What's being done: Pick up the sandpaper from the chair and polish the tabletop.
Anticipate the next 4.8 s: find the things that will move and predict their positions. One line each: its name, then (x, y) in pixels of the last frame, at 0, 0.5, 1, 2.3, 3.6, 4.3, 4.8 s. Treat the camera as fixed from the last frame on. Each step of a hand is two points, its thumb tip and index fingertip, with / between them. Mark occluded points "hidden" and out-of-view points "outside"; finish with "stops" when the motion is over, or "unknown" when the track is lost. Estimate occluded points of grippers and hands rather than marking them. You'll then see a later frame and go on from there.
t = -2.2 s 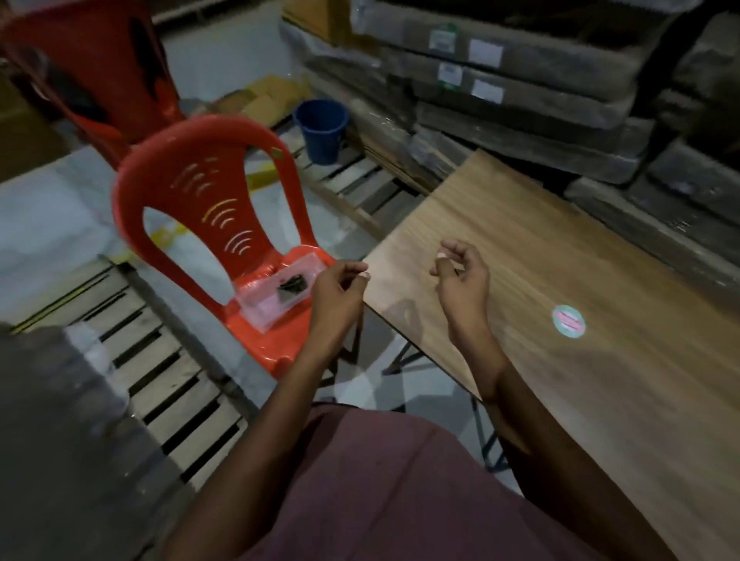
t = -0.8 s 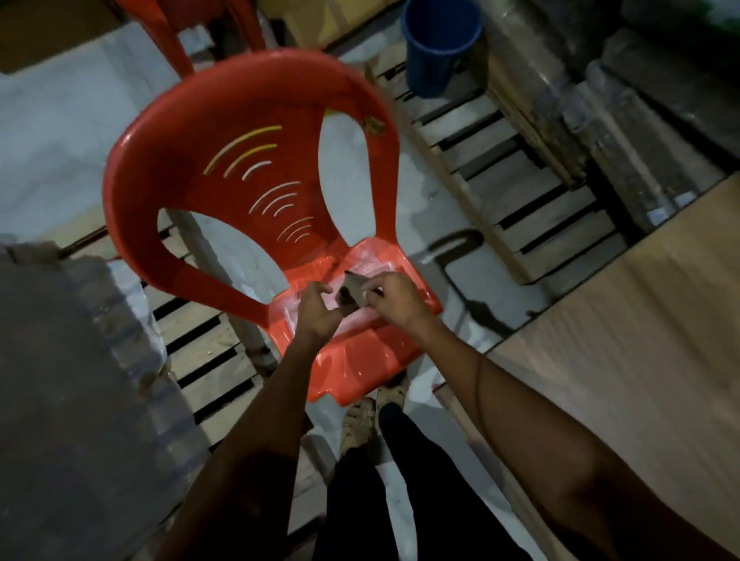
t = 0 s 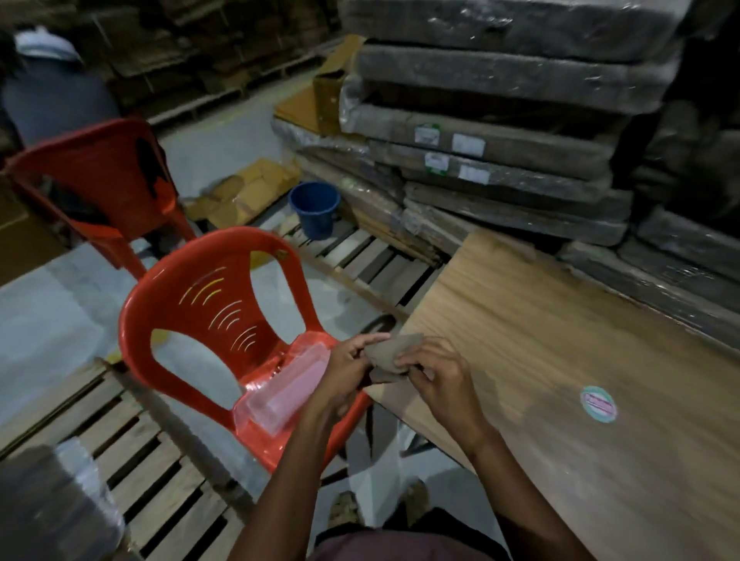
folded grey sandpaper: (392, 352) (530, 345) (573, 353) (489, 273) (535, 314) stops
darker folded grey sandpaper: (375, 374) (493, 354) (530, 354) hidden (500, 258) (488, 248) (482, 252)
left hand: (384, 360)/(391, 339) (516, 369)/(519, 350) (564, 357)/(557, 353) (455, 284)/(450, 267) (514, 271)/(516, 258) (501, 260)/(504, 248) (497, 260)/(494, 246)
right hand: (409, 366)/(398, 360) (545, 366)/(541, 349) (568, 377)/(593, 363) (494, 287)/(492, 272) (523, 309)/(537, 303) stops

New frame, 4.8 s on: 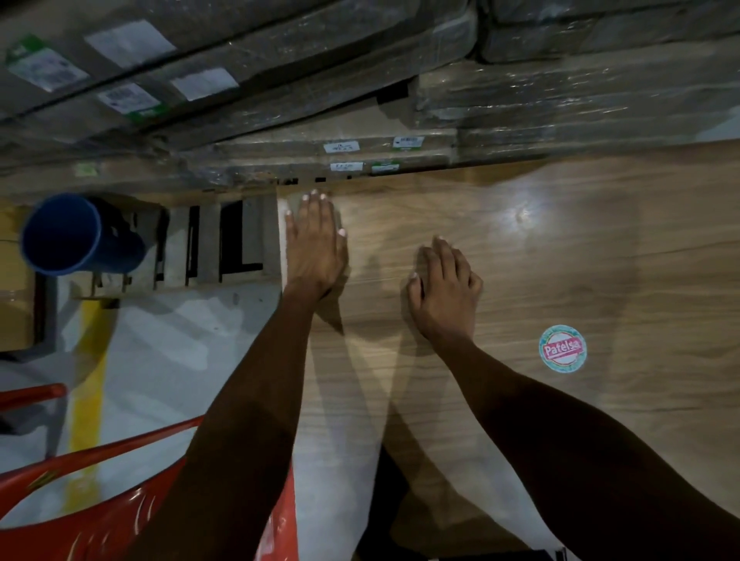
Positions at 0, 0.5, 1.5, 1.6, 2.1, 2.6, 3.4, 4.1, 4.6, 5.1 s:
folded grey sandpaper: (432, 270) (430, 270) (433, 271) (433, 271) (434, 272) (432, 278) (443, 384) stops
darker folded grey sandpaper: (314, 214) (315, 228) (333, 256) (298, 261) (308, 279) (321, 300) (347, 342) (327, 375) (343, 407) (357, 409)
left hand: (339, 229)/(323, 201) (347, 247)/(333, 216) (364, 280)/(352, 247) (333, 281)/(316, 250) (341, 303)/(329, 270) (355, 325)/(343, 288) (382, 376)/(370, 332) (358, 405)/(347, 363) (372, 443)/(364, 399) (392, 447)/(382, 404)
right hand: (417, 277)/(429, 250) (417, 278)/(429, 251) (418, 279)/(430, 255) (417, 278)/(430, 255) (418, 278)/(432, 253) (418, 281)/(430, 261) (426, 396)/(441, 363) stops

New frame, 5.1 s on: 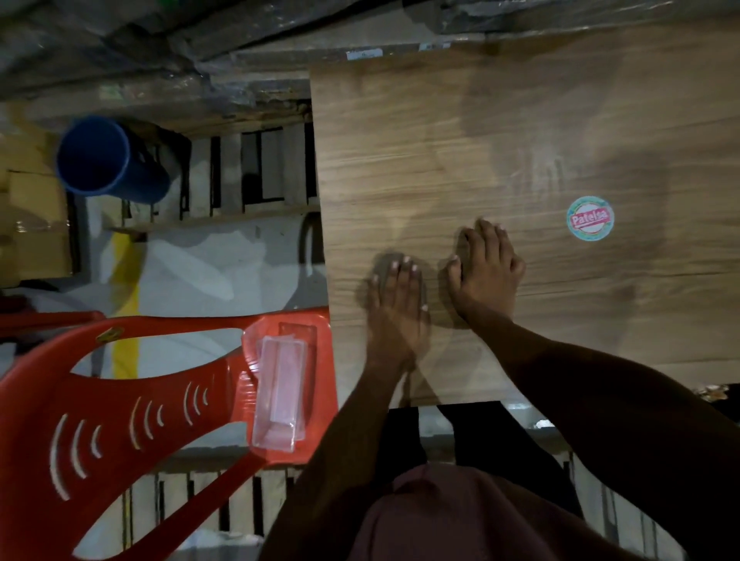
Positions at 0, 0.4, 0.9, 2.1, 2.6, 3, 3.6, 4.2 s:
folded grey sandpaper: (471, 252) (470, 252) (473, 257) (466, 287) (419, 231) (405, 95) (412, 79) (384, 107)
darker folded grey sandpaper: (390, 275) (360, 299) (366, 328) (381, 313) (370, 222) hidden hidden hidden
left hand: (422, 309)/(413, 270) (393, 326)/(380, 289) (398, 356)/(385, 317) (411, 332)/(391, 294) (362, 212)/(336, 169) (357, 142)/(356, 125) (355, 132)/(341, 113) (352, 133)/(341, 116)
right hand: (455, 263)/(469, 235) (454, 262)/(470, 237) (451, 277)/(468, 236) (454, 288)/(457, 272) (429, 234)/(427, 221) (424, 100)/(422, 71) (413, 108)/(416, 60) (398, 141)/(383, 91)

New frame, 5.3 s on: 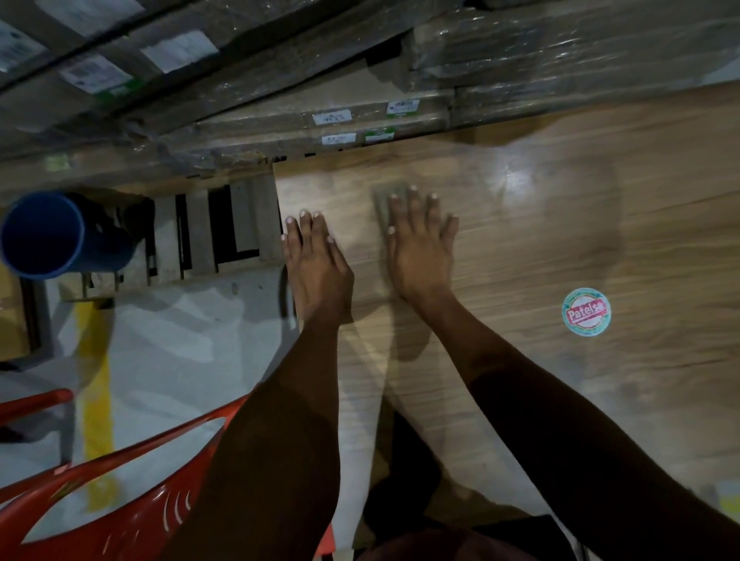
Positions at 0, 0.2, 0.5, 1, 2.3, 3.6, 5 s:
folded grey sandpaper: (393, 209) (393, 212) (396, 232) (405, 242) (404, 319) (391, 370) (399, 462)
left hand: (326, 238)/(312, 214) (325, 239)/(311, 216) (325, 242)/(311, 216) (325, 241)/(312, 216) (325, 242)/(313, 215) (351, 394)/(332, 362) (352, 393)/(333, 362)
right hand: (396, 230)/(401, 198) (384, 240)/(399, 207) (392, 254)/(402, 220) (403, 265)/(416, 231) (401, 346)/(411, 305) (392, 397)/(395, 356) (397, 495)/(403, 449)

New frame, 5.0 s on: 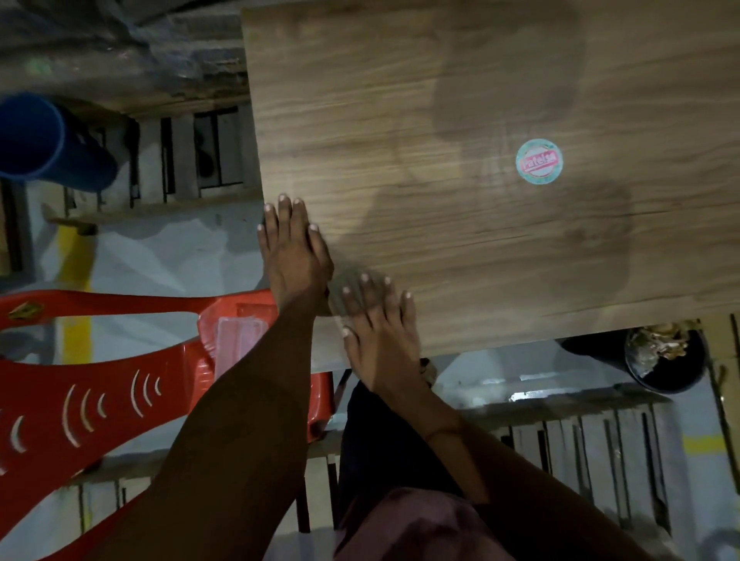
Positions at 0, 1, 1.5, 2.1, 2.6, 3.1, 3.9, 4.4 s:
folded grey sandpaper: (351, 297) (383, 331) (407, 317) (393, 295) (412, 260) (418, 233) (415, 173) (420, 142)
left hand: (308, 226)/(292, 200) (310, 229)/(295, 205) (326, 238)/(321, 207) (328, 218)/(315, 191) (332, 211)/(318, 193) stops
right hand: (349, 329)/(356, 283) (378, 364)/(390, 321) (400, 342)/(418, 304) (387, 322)/(400, 283) (402, 285)/(418, 249) (404, 256)/(423, 223) (408, 200)/(422, 165) (410, 168)/(428, 135)

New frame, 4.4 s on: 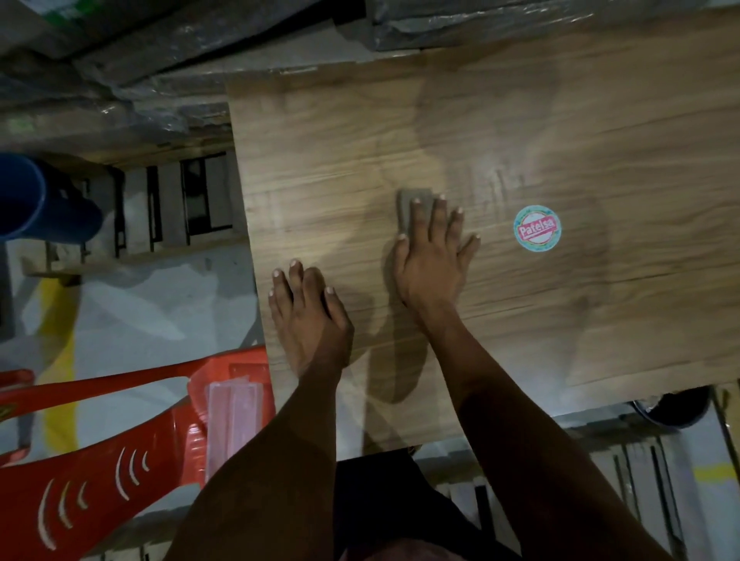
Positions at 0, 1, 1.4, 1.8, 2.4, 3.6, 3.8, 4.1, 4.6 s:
folded grey sandpaper: (415, 214) (409, 156) (410, 157) (392, 157) (388, 138) (362, 72) (404, 59) (396, 67) (420, 77)
left hand: (326, 291)/(314, 274) (326, 290)/(312, 272) (325, 289)/(311, 275) (342, 185)/(316, 157) stops
right hand: (407, 240)/(423, 205) (398, 184)/(415, 154) (397, 182)/(414, 153) (386, 182)/(397, 149) (373, 161)/(392, 131) (360, 94)/(372, 68) (393, 79)/(411, 59) (392, 88)/(405, 63) (414, 99)/(429, 71)

